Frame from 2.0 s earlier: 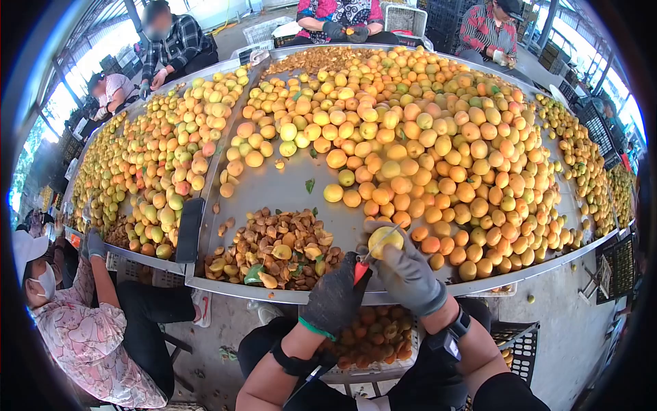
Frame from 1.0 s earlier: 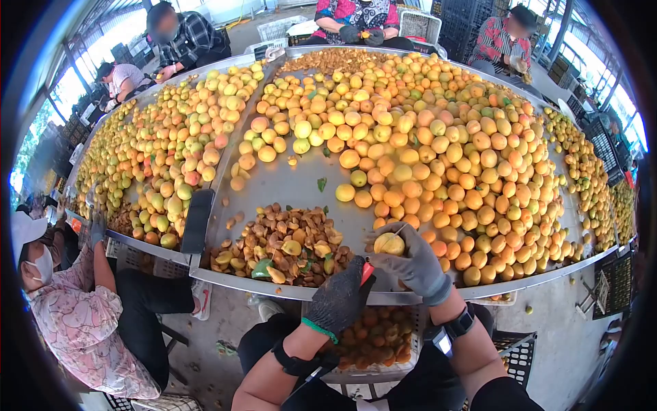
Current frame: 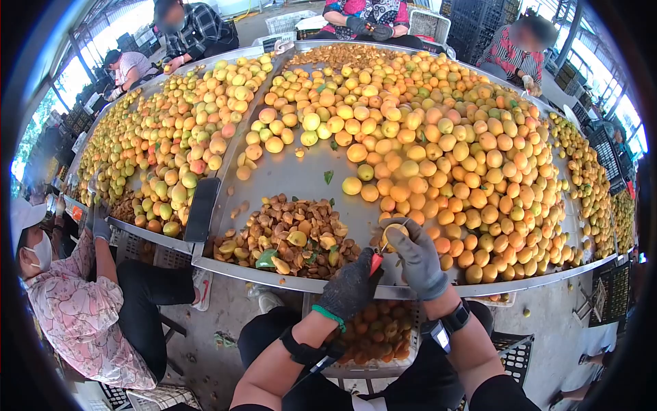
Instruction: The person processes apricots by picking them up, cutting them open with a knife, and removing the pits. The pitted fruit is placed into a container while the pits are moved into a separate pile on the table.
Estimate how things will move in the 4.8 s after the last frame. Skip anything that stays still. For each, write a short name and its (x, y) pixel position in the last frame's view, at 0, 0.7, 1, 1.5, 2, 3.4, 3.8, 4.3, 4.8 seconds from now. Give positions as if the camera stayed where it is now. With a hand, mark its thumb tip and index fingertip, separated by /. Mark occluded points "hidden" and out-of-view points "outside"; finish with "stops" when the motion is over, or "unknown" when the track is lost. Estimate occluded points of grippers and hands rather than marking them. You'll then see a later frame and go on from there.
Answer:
red-handled curved knife: (377, 259) (375, 252) (377, 254) (375, 252) (370, 253) (363, 229) (363, 236) (342, 241) (365, 250)
yellow-green apricot: (394, 236) (393, 231) (394, 235) (396, 234) (384, 233) (371, 235) (375, 229) (403, 221) (384, 258)
left hand: (376, 270)/(365, 257) (374, 264)/(364, 251) (374, 264)/(364, 253) (372, 263)/(363, 250) (375, 265)/(364, 235) (381, 261)/(377, 219) (378, 254)/(370, 215) (369, 251)/(356, 221) (386, 265)/(374, 234)
right hand: (401, 227)/(383, 226) (400, 227)/(384, 220) (397, 230)/(382, 225) (395, 235)/(384, 225) (387, 229)/(384, 219) (375, 256)/(371, 246) (377, 243)/(389, 220) (424, 219)/(399, 214) (385, 242)/(380, 245)

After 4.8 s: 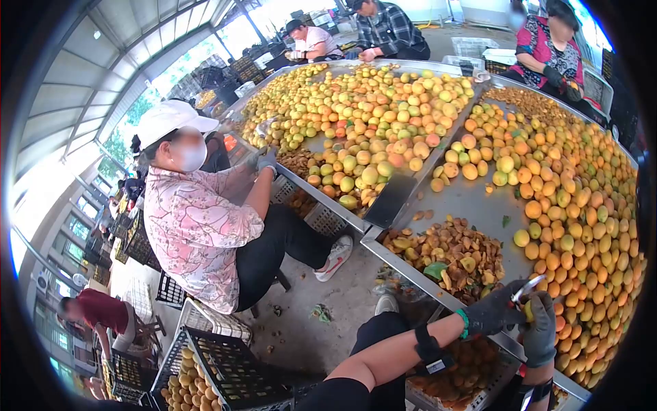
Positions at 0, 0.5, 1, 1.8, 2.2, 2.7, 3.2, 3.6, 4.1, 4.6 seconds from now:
red-handled curved knife: (516, 298) (509, 304) (515, 313) (519, 314) (523, 317) (518, 318) (520, 319) (526, 308) stops
yellow-green apricot: (530, 310) (537, 302) (548, 310) (553, 304) (553, 307) (555, 310) (552, 313) (546, 308) (550, 301) (545, 308)
left hand: (527, 317)/(527, 287) (516, 316)/(522, 285) (515, 324)/(523, 299) (519, 319)/(523, 301) (520, 317)/(528, 302) (515, 324)/(522, 308) (515, 322)/(526, 306) (514, 309)/(525, 296) stops
right hand: (538, 297)/(532, 298) (529, 308)/(537, 292) (532, 319)/(551, 296) (548, 312)/(557, 291) (543, 314)/(558, 292) (545, 323)/(556, 297) (537, 321)/(554, 301) (543, 304)/(543, 294) (547, 304)/(550, 289) (531, 310)/(540, 292)

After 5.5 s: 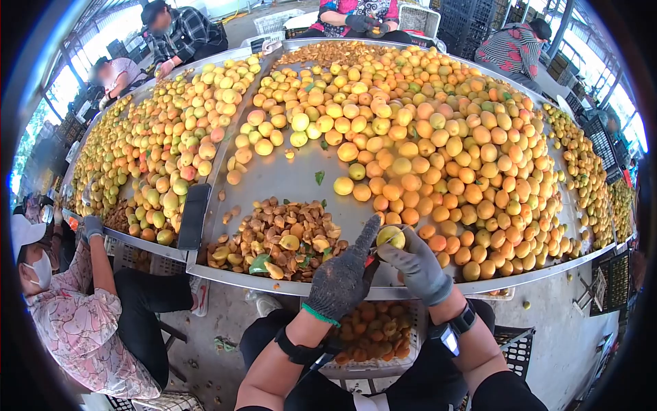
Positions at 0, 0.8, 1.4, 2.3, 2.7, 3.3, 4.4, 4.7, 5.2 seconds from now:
red-handled curved knife: (371, 258) (370, 256) (372, 254) (380, 260) (387, 251) hidden (361, 253) (351, 251) (334, 250)
yellow-green apricot: (390, 239) (385, 239) (385, 237) (382, 256) (387, 252) (380, 244) (369, 243) (389, 249) (382, 291)
left hand: (375, 262)/(371, 219) (384, 262)/(367, 215) (376, 262)/(360, 218) (386, 277)/(394, 229) (400, 278)/(401, 227) (392, 268)/(391, 231) (384, 259)/(382, 227) (374, 255)/(372, 221) (350, 238)/(357, 211)
right hand: (384, 250)/(380, 233) (398, 234)/(382, 228) (395, 238)/(381, 230) (369, 270)/(372, 251) (377, 267)/(378, 250) (367, 252)/(375, 241) (390, 250)/(380, 241) (395, 250)/(387, 248) (382, 257)/(359, 277)

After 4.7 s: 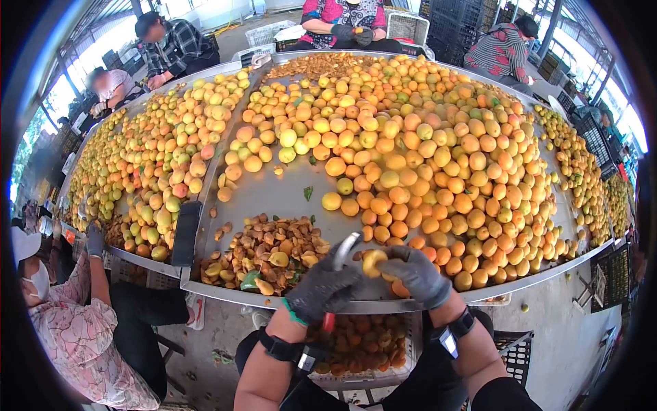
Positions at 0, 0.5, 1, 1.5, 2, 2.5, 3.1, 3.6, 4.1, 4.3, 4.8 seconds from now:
red-handled curved knife: (337, 267) (319, 267) (321, 256) (304, 256) (305, 258) (302, 263) (282, 262) (297, 247) (280, 251) (283, 250) (277, 255)
yellow-green apricot: (375, 264) (368, 306) (351, 309) (397, 256) (392, 255) (389, 249) (348, 293) (358, 309) (353, 289) (343, 303) (341, 299)
left hand: (358, 271)/(357, 237) (333, 256)/(342, 228) (339, 248)/(333, 222) (313, 242)/(318, 224) (315, 245)/(318, 227) (309, 248)/(317, 230) (284, 247)/(294, 226) (295, 246)/(302, 215) (278, 237)/(278, 222) (285, 239)/(286, 222) (281, 247)/(285, 232)
right hand: (380, 265)/(373, 263) (367, 273)/(346, 293) (347, 290)/(333, 301) (416, 238)/(388, 231) (407, 247)/(394, 237) (390, 241)/(379, 227) (341, 282)/(330, 285) (335, 296)/(339, 310) (355, 267)/(334, 270) (342, 286)/(323, 290) (334, 291)/(326, 297)

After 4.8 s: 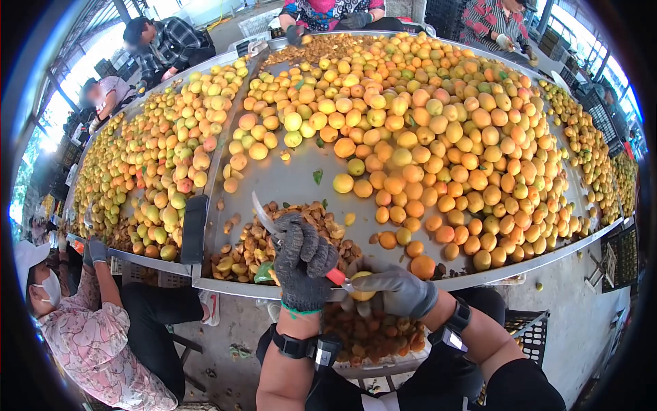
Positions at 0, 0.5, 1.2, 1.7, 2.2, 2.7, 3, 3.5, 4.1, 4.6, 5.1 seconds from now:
red-handled curved knife: (291, 245) (301, 245) (297, 255) (314, 265) (301, 238) (295, 244) (287, 242) (293, 243) (300, 241) (305, 230) (288, 227)
yellow-green apricot: (361, 287) (375, 294) (381, 299) (380, 329) (370, 285) (367, 288) (365, 286) (364, 288) (358, 283) (359, 280) (351, 272)
left hand: (295, 235)/(298, 219) (308, 236)/(310, 220) (289, 272)/(312, 246) (308, 287)/(338, 262) (308, 236)/(320, 225) (312, 241)/(315, 231) (304, 240)/(308, 232) (307, 236)/(316, 231) (330, 240)/(326, 230) (331, 223)/(332, 225) (306, 212)/(313, 217)
right hand: (354, 278)/(346, 286) (355, 290)/(356, 296) (370, 298)/(364, 304) (379, 323)/(362, 331) (355, 299)/(351, 280) (353, 297)/(349, 283) (355, 295)/(349, 281) (353, 297)/(349, 279) (349, 292)/(346, 280) (350, 285)/(349, 274) (343, 282)/(346, 258)

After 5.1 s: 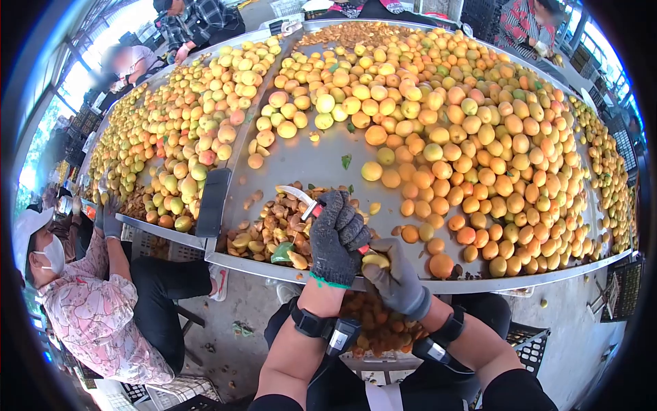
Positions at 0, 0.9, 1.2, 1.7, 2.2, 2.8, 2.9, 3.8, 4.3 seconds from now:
red-handled curved knife: (316, 209) (321, 208) (323, 210) (319, 210) (302, 230) (354, 233) (356, 236) (341, 232) (286, 242)
yellow-green apricot: (375, 262) (375, 266) (373, 269) (376, 260) (378, 346) hidden hidden hidden hidden
large orange apricot: (440, 265) (440, 265) (440, 265) (440, 265) (440, 265) (441, 259) (454, 240) (454, 227) (533, 210)
left hand: (337, 196)/(343, 202) (348, 199)/(349, 204) (351, 202)/(351, 203) (343, 198)/(343, 203) (323, 207)/(319, 203) (377, 225)/(372, 222) (381, 228)/(376, 225) (348, 220)/(348, 216) (316, 251)/(321, 251)
right hand: (365, 272)/(371, 247) (368, 264)/(366, 251) (372, 258)/(366, 254) (361, 258)/(363, 254) (380, 341)/(378, 334) (451, 264)/(441, 243) (468, 250)/(454, 226) (445, 246)/(459, 211) (548, 214)/(538, 195)

